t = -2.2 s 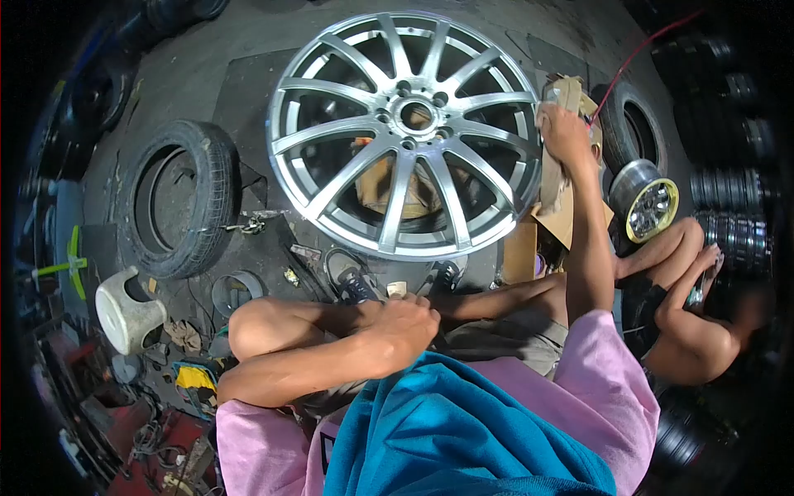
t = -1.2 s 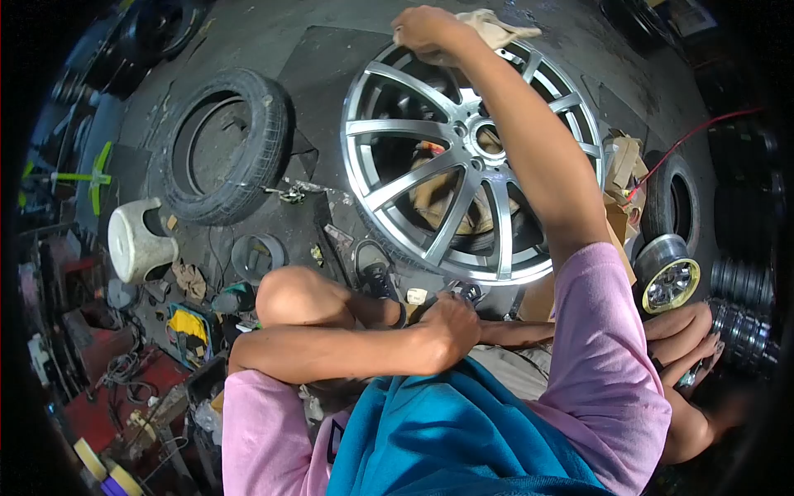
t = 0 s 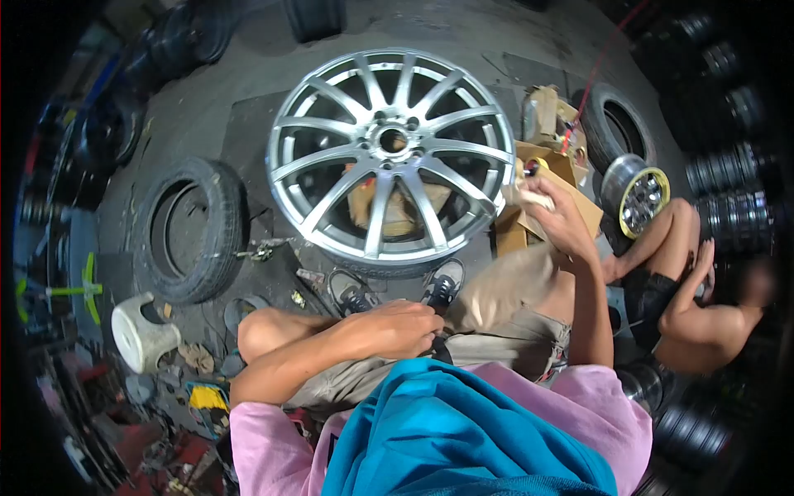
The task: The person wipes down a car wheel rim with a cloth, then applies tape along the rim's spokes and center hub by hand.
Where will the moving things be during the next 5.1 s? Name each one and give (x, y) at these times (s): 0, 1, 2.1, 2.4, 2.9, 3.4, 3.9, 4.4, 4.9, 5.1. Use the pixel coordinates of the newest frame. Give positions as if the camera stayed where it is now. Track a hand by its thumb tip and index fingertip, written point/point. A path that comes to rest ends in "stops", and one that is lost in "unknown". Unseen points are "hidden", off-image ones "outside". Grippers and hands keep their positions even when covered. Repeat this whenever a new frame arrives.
beige cloth: (509, 275) (521, 193) (520, 138) (521, 142) (521, 144) (519, 147) (514, 142) (517, 125) (516, 139) (514, 136)
left hand: (430, 343)/(433, 336) (440, 303)/(440, 295) (433, 303)/(438, 296) (434, 302)/(438, 297) (426, 308)/(431, 301) (425, 309)/(429, 302) (425, 315)/(430, 308) (421, 303)/(428, 295) (429, 298)/(432, 293) (431, 297)/(439, 285)
right hand: (525, 206)/(523, 197) (516, 156)/(521, 140) (520, 116)/(505, 101) (517, 112)/(504, 100) (519, 118)/(507, 107) (510, 114)/(498, 100) (501, 108)/(490, 97) (516, 92)/(511, 84) (517, 115)/(512, 104) (514, 108)/(511, 98)

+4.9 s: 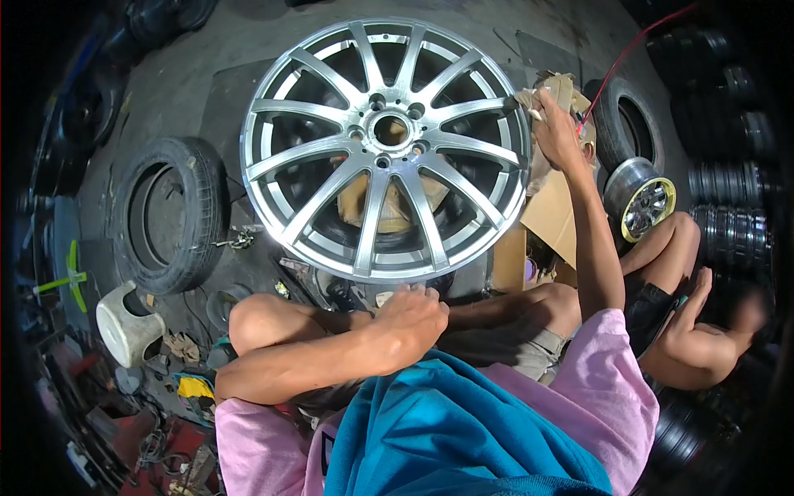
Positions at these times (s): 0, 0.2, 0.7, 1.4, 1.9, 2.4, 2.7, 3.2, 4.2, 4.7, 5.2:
beige cloth: (537, 143) (535, 139) (537, 144) (535, 146) (521, 241) (479, 348) (485, 375) (493, 369) (474, 332) (411, 348) (462, 376)
left hand: (424, 325)/(428, 317) (427, 323)/(436, 308) (421, 328)/(434, 309) (423, 343)/(426, 331) (422, 350)/(425, 341) (475, 341)/(481, 319) (475, 392)/(483, 364) (490, 364)/(465, 365) (444, 293)/(452, 302) (409, 312)/(401, 318) (257, 291)/(269, 291)
right hand: (541, 116)/(539, 102) (539, 106)/(537, 94) (541, 117)/(536, 99) (532, 95)/(529, 79) (543, 227)/(539, 217) (470, 353)/(466, 335) (491, 385)/(476, 369) (516, 360)/(507, 345) (545, 320)/(533, 305) (442, 392)/(440, 369) (524, 369)/(485, 351)

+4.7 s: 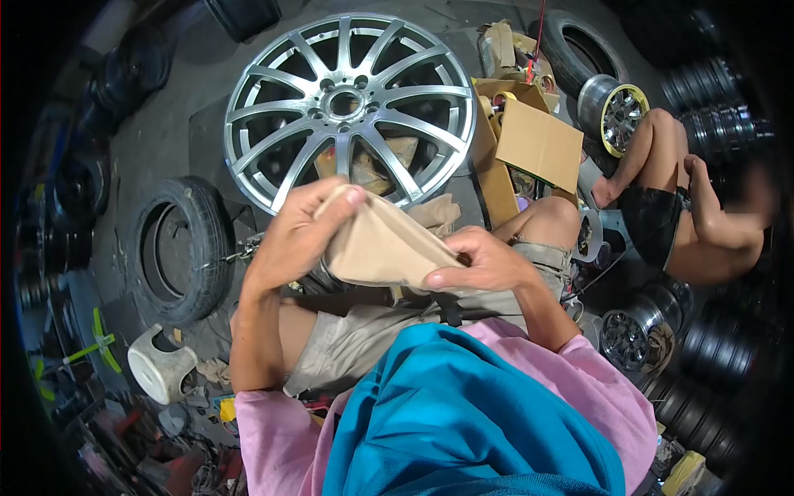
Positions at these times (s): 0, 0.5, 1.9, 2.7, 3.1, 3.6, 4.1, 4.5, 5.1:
beige cloth: (382, 244) (434, 253) (385, 243) (370, 245) (369, 246) (387, 243) (458, 223) (486, 130) (480, 105)
green plastic bottle: hidden hidden hidden (227, 277) (223, 280) (254, 268) hidden hidden hidden
left hand: (358, 194)/(363, 215) (236, 208)/(248, 214) (281, 322)/(266, 315) (267, 268)/(255, 249) (264, 274)/(257, 258) (275, 277)/(260, 260) (288, 328)/(282, 324) (295, 342)/(289, 338) (292, 348)/(286, 344)
right hand: (430, 290)/(428, 276) (486, 219)/(446, 220) (334, 273)/(330, 262) (283, 255)/(282, 246) (284, 257)/(279, 249) (287, 267)/(275, 255) (480, 186)/(472, 177) (464, 60)/(463, 51) (456, 49)/(451, 40)

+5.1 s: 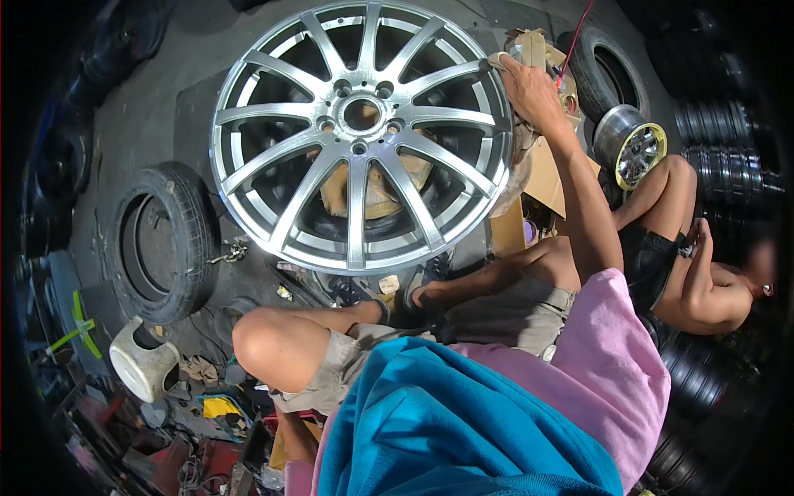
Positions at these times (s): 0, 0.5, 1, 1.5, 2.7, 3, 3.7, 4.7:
beige cloth: (519, 143) (520, 138) (522, 128) (519, 113) (308, 3) (291, 8) (227, 53) (234, 45)
left hand: (283, 363)/(276, 358) (231, 345)/(221, 338) (387, 344)/(373, 318) (439, 313)/(433, 298) (443, 301)/(443, 294) (449, 299)/(446, 296) (410, 331)/(420, 306) (421, 317)/(424, 305)
right hand: (505, 71)/(500, 58) (501, 61)/(495, 53) (502, 62)/(496, 52) (497, 56)/(495, 52) (311, 4)/(304, 2) (239, 57)/(231, 60) (225, 84)/(217, 85) (225, 80)/(216, 80)

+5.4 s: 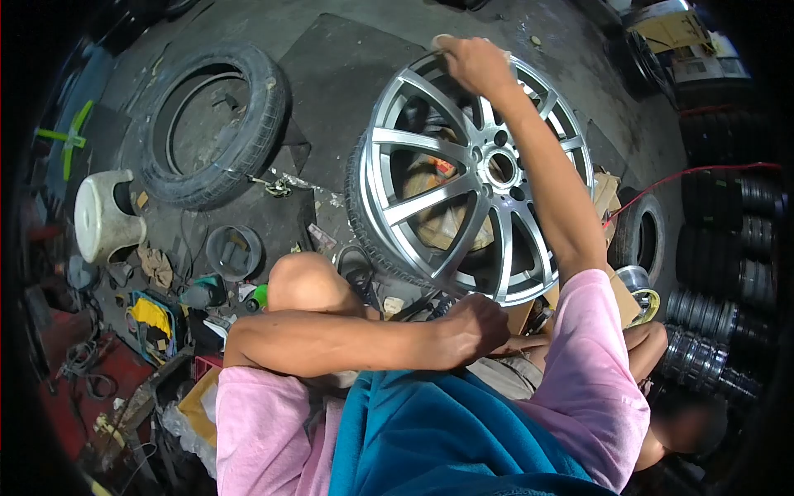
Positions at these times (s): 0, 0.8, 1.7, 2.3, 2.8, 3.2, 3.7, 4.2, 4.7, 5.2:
beige cloth: (443, 42) (439, 36) (424, 61) (375, 116) (367, 99) (427, 58) (405, 67) (403, 101) (495, 47) (603, 196)
left hand: (483, 343)/(492, 336) (481, 343)/(487, 336) (476, 340)/(471, 337) (483, 347)/(479, 339) (473, 339)/(470, 337) (480, 339)/(471, 339) (481, 348)/(491, 338) (476, 348)/(481, 340) (466, 333)/(468, 329) (478, 334)/(475, 322)
right hand: (446, 53)/(438, 45) (441, 46)/(430, 43) (388, 100)/(375, 92) (406, 189)/(390, 191) (456, 50)/(446, 42) (433, 65)/(420, 56) (412, 102)/(397, 91) (411, 168)/(391, 160) (502, 49)/(491, 40) (603, 179)/(599, 169)

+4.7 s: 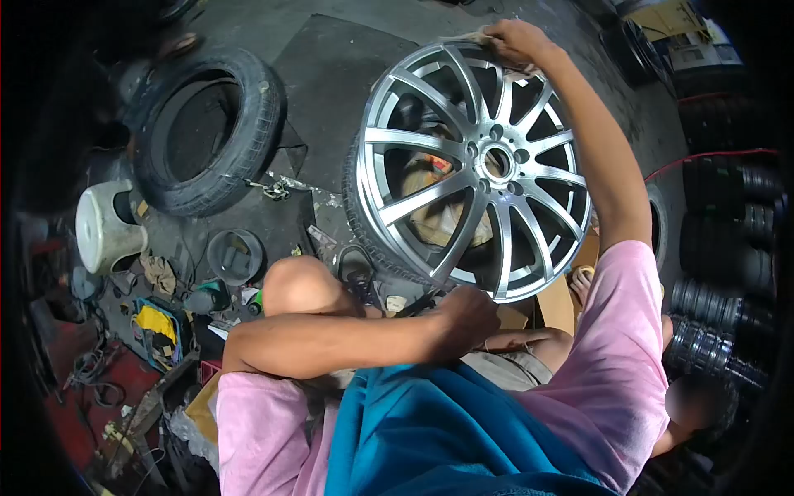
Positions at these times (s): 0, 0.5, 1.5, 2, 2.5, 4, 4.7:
beige cloth: (486, 40) (603, 187) (455, 301) (440, 291) (434, 286) (413, 275) (387, 297)
left hand: (467, 331)/(469, 326) (479, 332)/(475, 319) (471, 149)/(447, 140) (466, 166)/(445, 156) (471, 173)/(447, 155) (440, 140)/(414, 129) (426, 144)/(404, 138)
right hand: (494, 42)/(482, 33) (603, 169)/(598, 160) (464, 326)/(463, 313) (453, 313)/(442, 292) (446, 308)/(435, 290) (427, 299)/(422, 286) (402, 274)/(398, 256)

